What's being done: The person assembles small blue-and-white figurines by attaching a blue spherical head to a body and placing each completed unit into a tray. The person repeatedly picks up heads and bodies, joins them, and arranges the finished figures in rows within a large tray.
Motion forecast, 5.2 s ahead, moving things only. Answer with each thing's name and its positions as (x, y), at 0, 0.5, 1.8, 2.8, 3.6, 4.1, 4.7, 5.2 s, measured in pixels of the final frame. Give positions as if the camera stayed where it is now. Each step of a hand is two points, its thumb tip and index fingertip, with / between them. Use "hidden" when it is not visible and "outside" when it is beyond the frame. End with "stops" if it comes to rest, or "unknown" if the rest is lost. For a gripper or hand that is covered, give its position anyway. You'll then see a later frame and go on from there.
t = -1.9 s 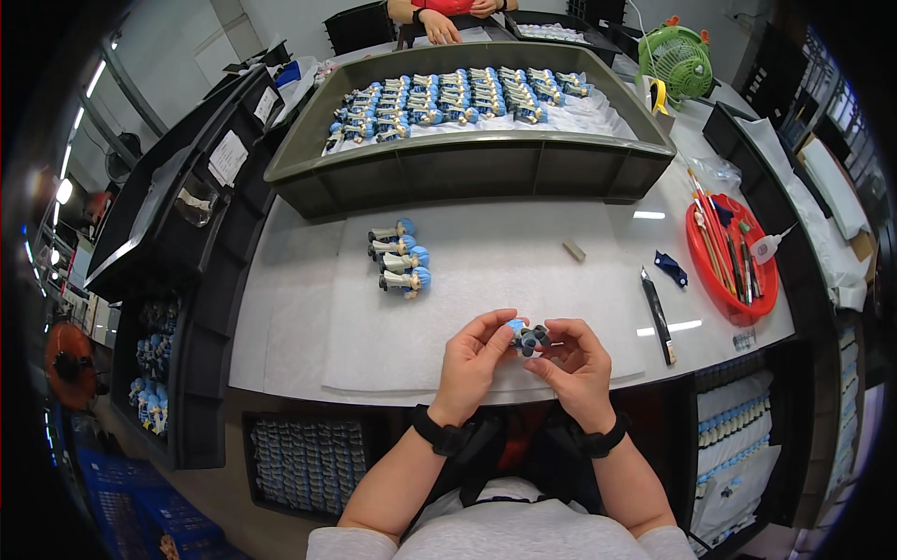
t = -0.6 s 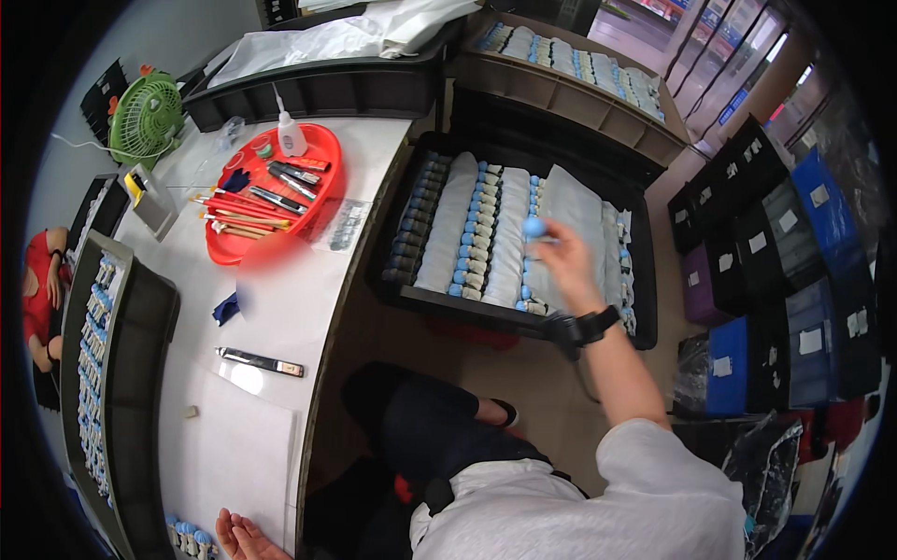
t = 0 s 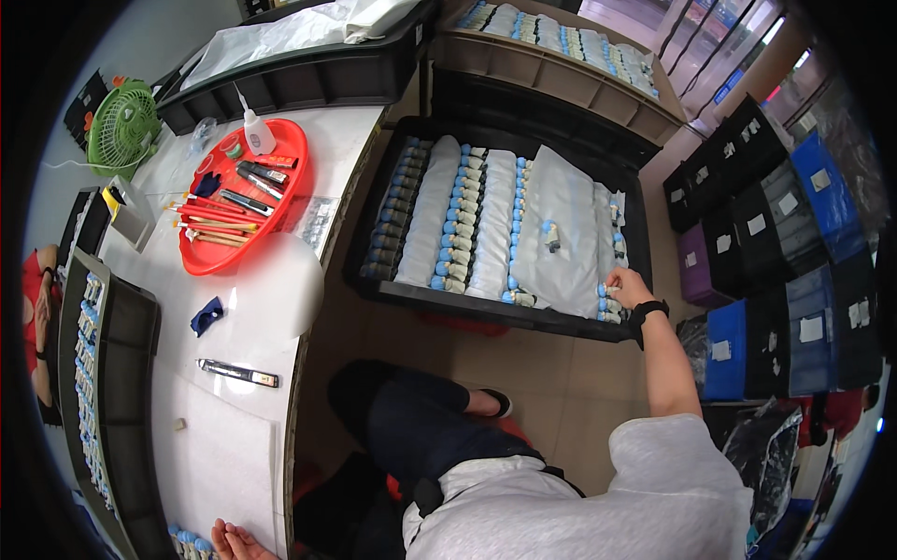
blue-haired figurine: (205, 550) (205, 550) (239, 505) (240, 504) (247, 514) (252, 445) (612, 273) (607, 279)
left hand: (227, 537)/(217, 526) (248, 524)/(235, 517) (226, 525)/(214, 502) (238, 525)/(218, 507) (246, 532)/(221, 519) (239, 545)/(218, 530) stops
right hand: (613, 293)/(609, 284) (619, 253)/(612, 241) (237, 506)/(230, 501) (262, 516)/(225, 488) (239, 503)/(228, 497) (255, 451)/(231, 434) (615, 276)/(614, 265) (603, 283)/(607, 275)

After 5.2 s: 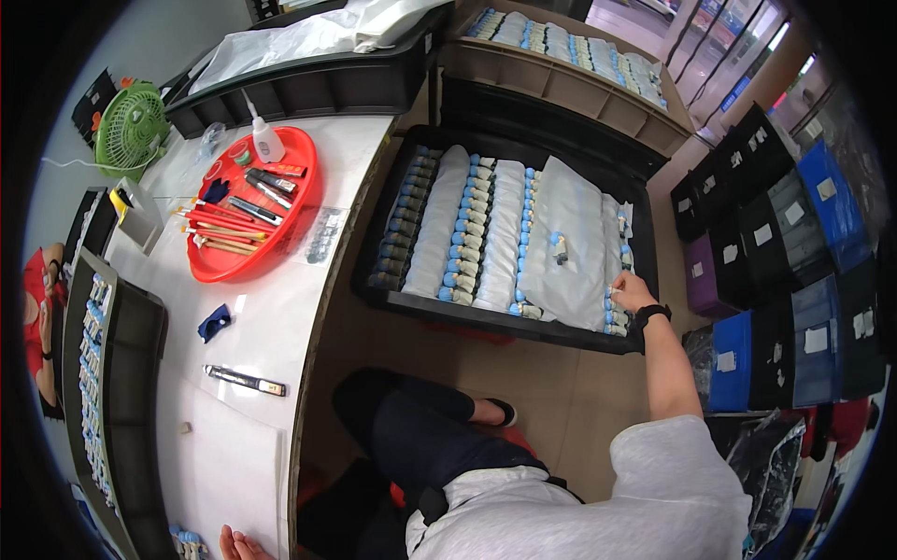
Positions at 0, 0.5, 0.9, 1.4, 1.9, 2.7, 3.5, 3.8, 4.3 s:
blue-haired figurine: hidden hidden hidden hidden hidden (132, 485) (128, 484) (126, 484) (99, 493)
left hand: (235, 544)/(224, 530) (257, 529)/(242, 522) (271, 559)/(256, 553) unknown
right hand: (613, 296)/(617, 287) (575, 234)/(574, 218) (285, 460)/(256, 448) (262, 459)/(245, 459) (261, 458)/(250, 460) (265, 454)/(251, 458) (262, 454)/(251, 457) stops

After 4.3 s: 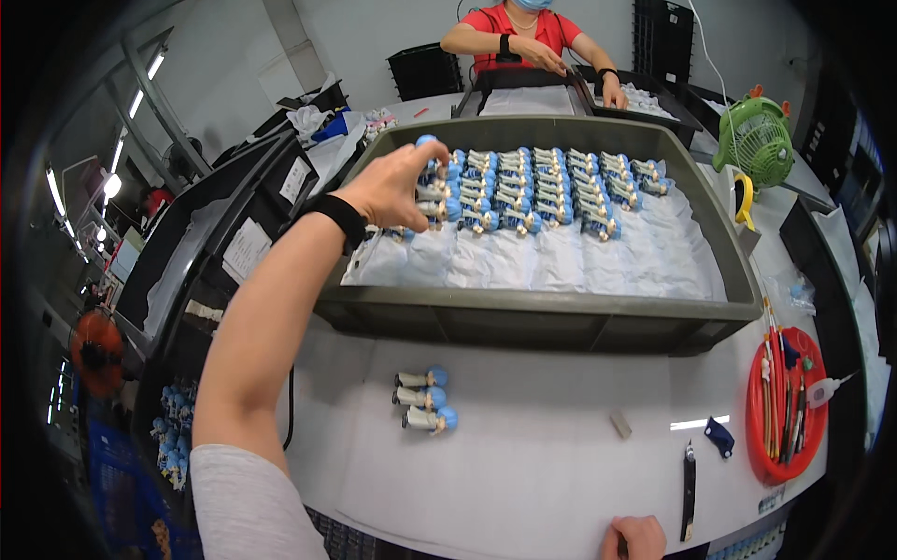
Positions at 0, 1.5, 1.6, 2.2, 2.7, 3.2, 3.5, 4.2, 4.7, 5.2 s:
blue-haired figurine: (418, 190) (506, 438) (506, 438) (506, 438) (506, 438) (509, 439) (528, 467) (571, 526) stops
blue-haired figurine: (435, 211) (502, 462) stops
blue-haired figurine: (421, 171) (510, 411) stops
blue-haired figurine: (422, 148) (486, 383) stops
bunch of blue-haired figurines: (476, 209) (476, 209) (521, 209) (522, 180) (424, 478) (426, 466) (427, 458) (429, 439) stops
small red and gray block: (621, 424) (621, 424) (621, 424) (621, 424) (621, 424) (621, 424) (621, 424) (621, 424) (627, 458) (605, 516)
left hand: (419, 219)/(442, 162) (509, 236)/(524, 187) (505, 232)/(524, 186) (509, 197)/(520, 152) (414, 494)/(442, 446) (510, 443)/(535, 432) (508, 431)/(538, 425) (572, 540)/(565, 520) (569, 545)/(557, 526) (570, 551)/(566, 529)
right hand: (621, 523)/(621, 521) (619, 528)/(622, 522) (617, 530)/(620, 523) (621, 525)/(623, 521) (620, 518)/(622, 512) (620, 513)/(622, 510) (615, 513)/(618, 508) (625, 460)/(629, 434) (631, 461)/(624, 447) (607, 516)/(608, 503)

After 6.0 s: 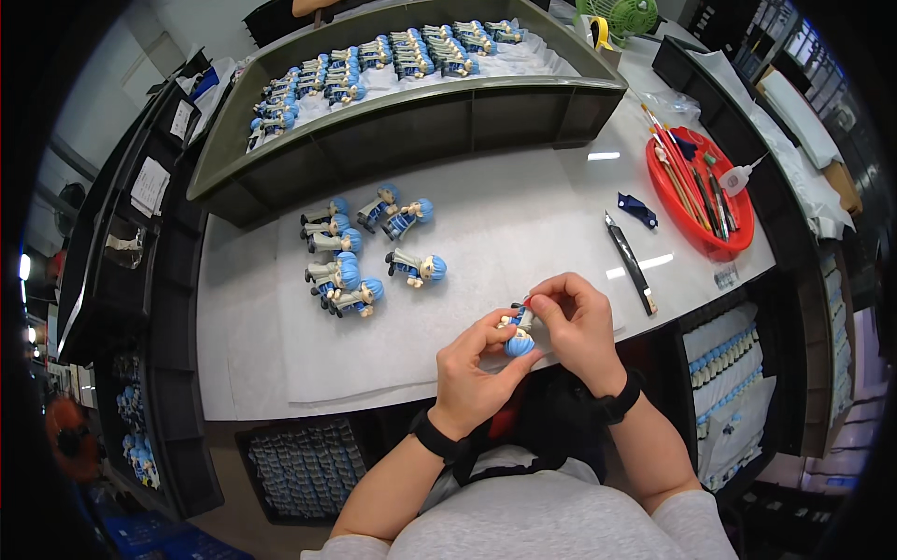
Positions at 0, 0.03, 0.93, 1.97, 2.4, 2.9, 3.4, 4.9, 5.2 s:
blue-haired figurine: (520, 330) (519, 330) (521, 329) (520, 320) (504, 321) (507, 318) (510, 321) (748, 381) (728, 472)
small red and gray block: (530, 301) (531, 299) (532, 299) (546, 197) (530, 190) stops
left hand: (531, 357)/(514, 333) (531, 357)/(514, 333) (533, 355)/(515, 334) (511, 341)/(507, 303) (489, 324)/(488, 283) (482, 316)/(483, 287) (485, 318)/(489, 287) (451, 322)/(450, 298) (453, 320)/(451, 299)
right hand: (535, 299)/(535, 297) (536, 296)/(537, 294) (538, 293)/(539, 293) (558, 201)/(548, 190) (529, 329)/(515, 294) (510, 349)/(518, 301) (522, 339)/(530, 299) (741, 399)/(750, 387) (728, 479)/(734, 472)

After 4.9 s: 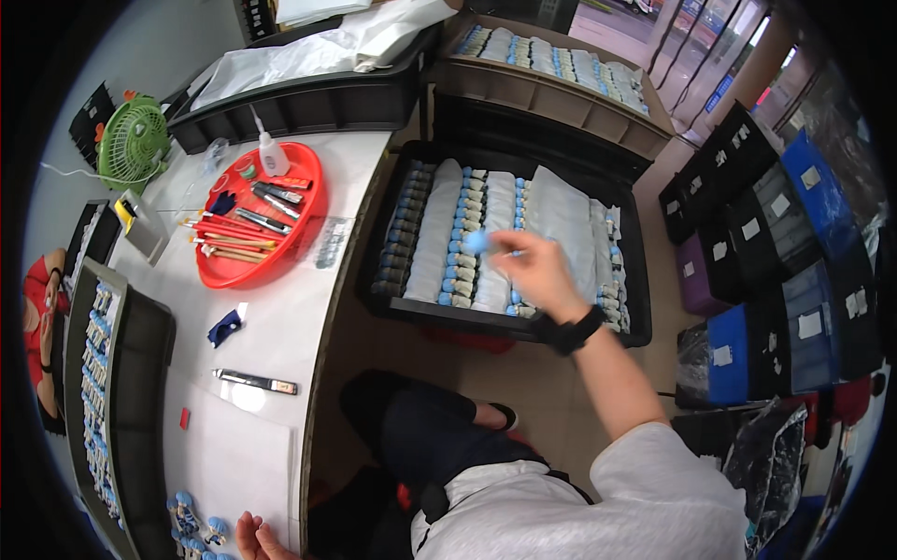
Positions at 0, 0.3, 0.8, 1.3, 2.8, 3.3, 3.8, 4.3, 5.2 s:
blue-haired figurine: (484, 244) (613, 262) (608, 277) hidden hidden hidden hidden hidden hidden
blue-haired figurine: (216, 530) (216, 530) (216, 530) (216, 530) (251, 520) (253, 523) (250, 517) (251, 520) (479, 229)
left hand: (258, 532)/(243, 521) (257, 531)/(244, 521) (262, 531)/(249, 520) (281, 535)/(268, 528) (236, 532)/(229, 508) (253, 531)/(236, 512) (250, 529)/(233, 510) (250, 530)/(236, 512) (252, 545)/(238, 530)
right hand: (499, 262)/(493, 242) (620, 265)/(616, 254) (612, 277)/(609, 270) (569, 211)/(568, 198) (263, 517)/(250, 510) (281, 524)/(240, 502) (286, 530)/(241, 498) (286, 534)/(242, 499) (491, 242)/(487, 225)

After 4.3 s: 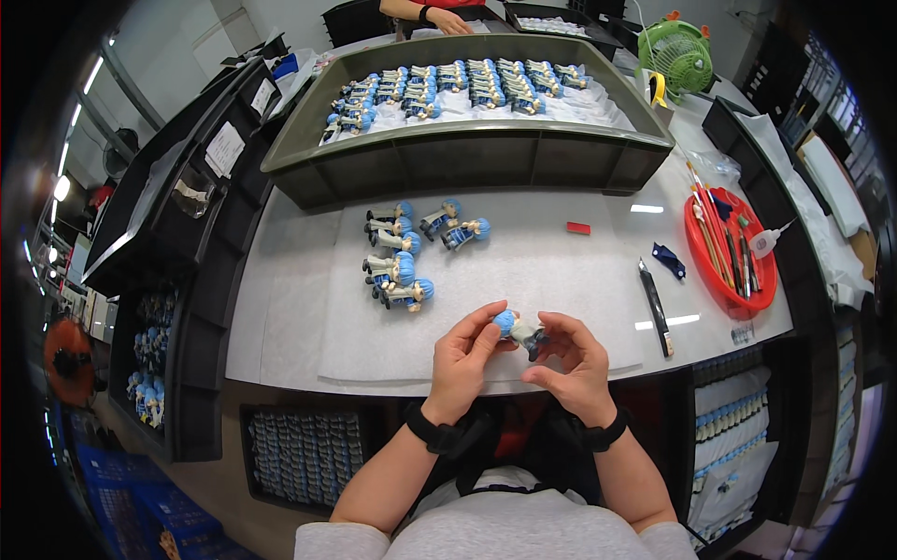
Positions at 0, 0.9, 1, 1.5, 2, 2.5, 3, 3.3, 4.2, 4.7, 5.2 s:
blue-haired figurine: (519, 330) (761, 432) (756, 478) (708, 532) hidden hidden hidden hidden hidden hidden hidden
blue-haired figurine: (465, 232) (465, 232) (465, 232) (465, 232) (465, 232) (476, 228) (521, 331) (505, 327) (510, 328) (506, 331) (522, 336)
left hand: (496, 327)/(505, 304) (472, 328)/(479, 307) (472, 324)/(478, 305) (474, 324)/(480, 309) (507, 348)/(518, 338) (473, 234)/(484, 219) (526, 322)/(524, 296) (483, 312)/(496, 291) (493, 333)/(494, 300) (499, 339)/(493, 302) (525, 355)/(513, 333)
right hand: (522, 375)/(539, 317) (746, 442)/(756, 434) (744, 485)/(752, 481) (703, 534)/(708, 531) (708, 534)/(717, 528) (753, 409)/(764, 395) (531, 360)/(538, 320) (525, 339)/(517, 312) (519, 355)/(534, 315) (531, 342)/(533, 313) (581, 224)/(579, 214)

